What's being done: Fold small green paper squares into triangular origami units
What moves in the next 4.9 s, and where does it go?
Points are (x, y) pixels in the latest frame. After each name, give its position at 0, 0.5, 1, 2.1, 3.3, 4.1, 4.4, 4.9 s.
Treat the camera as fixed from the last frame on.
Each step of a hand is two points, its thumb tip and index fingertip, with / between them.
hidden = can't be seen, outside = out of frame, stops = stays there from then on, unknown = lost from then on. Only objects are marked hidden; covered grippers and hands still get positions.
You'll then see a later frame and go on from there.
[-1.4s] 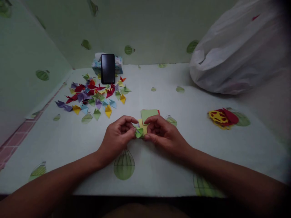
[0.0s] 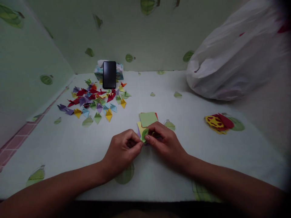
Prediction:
green folded origami paper: (145, 136) (144, 142) (144, 146) (141, 150) (141, 151) (143, 151) (142, 152) (145, 154)
left hand: (142, 143)/(138, 147) (144, 139)/(142, 142) (144, 138)/(143, 138) (140, 141)/(142, 139) (140, 142)/(139, 145) (141, 141)/(142, 142) (142, 141)/(144, 142) (142, 143)/(144, 143)
right hand: (146, 136)/(147, 138) (145, 138)/(145, 137) (144, 137)/(145, 137) (143, 143)/(145, 143) (141, 148)/(144, 147) (141, 144)/(145, 145) (143, 146)/(146, 145) (144, 148)/(145, 144)

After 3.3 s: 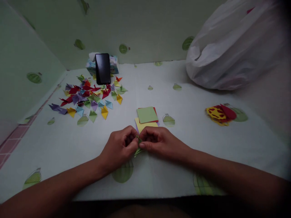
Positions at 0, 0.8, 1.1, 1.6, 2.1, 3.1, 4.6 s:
green folded origami paper: (139, 148) (141, 149) (140, 149) (144, 151) (144, 149) (143, 143) (143, 144)
left hand: (138, 140)/(137, 142) (139, 139)/(140, 139) (139, 138)/(142, 139) (140, 140)/(142, 140) (142, 140)/(142, 140) (142, 134)/(142, 139) (144, 136)/(142, 140)
right hand: (139, 146)/(142, 144) (138, 142)/(143, 142) (141, 144)/(144, 142) (143, 146)/(143, 141) (144, 144)/(146, 142) (144, 137)/(148, 140) (144, 135)/(150, 141)

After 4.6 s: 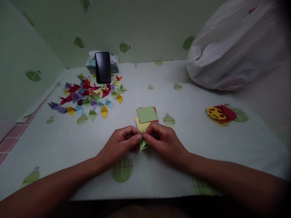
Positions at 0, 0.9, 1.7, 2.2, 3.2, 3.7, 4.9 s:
left hand: (144, 136)/(142, 140) (144, 137)/(141, 140) (145, 139)/(142, 141) (144, 138)/(141, 141) (144, 142)/(141, 143) (142, 138)/(139, 145) (143, 141)/(141, 143)
right hand: (144, 135)/(150, 140) (143, 136)/(150, 141) (145, 137)/(151, 143) (144, 137)/(151, 143) (144, 138)/(149, 143) (142, 141)/(146, 144) (143, 142)/(146, 142)

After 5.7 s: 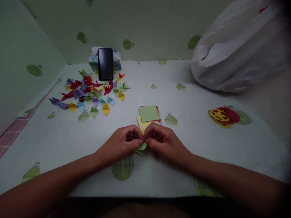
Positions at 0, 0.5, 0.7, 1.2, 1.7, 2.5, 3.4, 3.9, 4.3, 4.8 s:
left hand: (147, 141)/(142, 141) (145, 145)/(141, 144) (146, 142)/(141, 145) (146, 139)/(141, 143) (145, 135)/(142, 141) (146, 135)/(142, 140) (145, 136)/(141, 140) (146, 136)/(142, 140) (145, 135)/(142, 139) (146, 138)/(142, 139)
right hand: (146, 141)/(149, 141) (144, 143)/(146, 143) (143, 142)/(146, 141) (144, 135)/(148, 138) (143, 136)/(147, 139) stops

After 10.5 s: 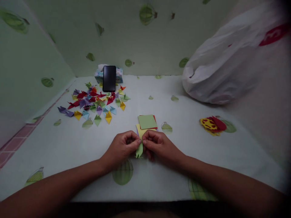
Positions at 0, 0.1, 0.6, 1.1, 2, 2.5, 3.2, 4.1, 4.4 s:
green folded origami paper: (140, 150) (140, 150) (139, 151) (141, 149) (140, 131) (137, 135) (141, 143) stops
left hand: (144, 141)/(140, 145) (144, 141)/(140, 145) (144, 143)/(139, 145) (143, 140)/(142, 144) (139, 133)/(138, 125) (137, 133)/(140, 121) (141, 139)/(138, 137) stops
right hand: (141, 143)/(145, 144) (141, 143)/(145, 144) (141, 142)/(145, 144) (143, 139)/(148, 144) (146, 133)/(149, 138) (140, 141)/(146, 145) (141, 140)/(146, 141) stops

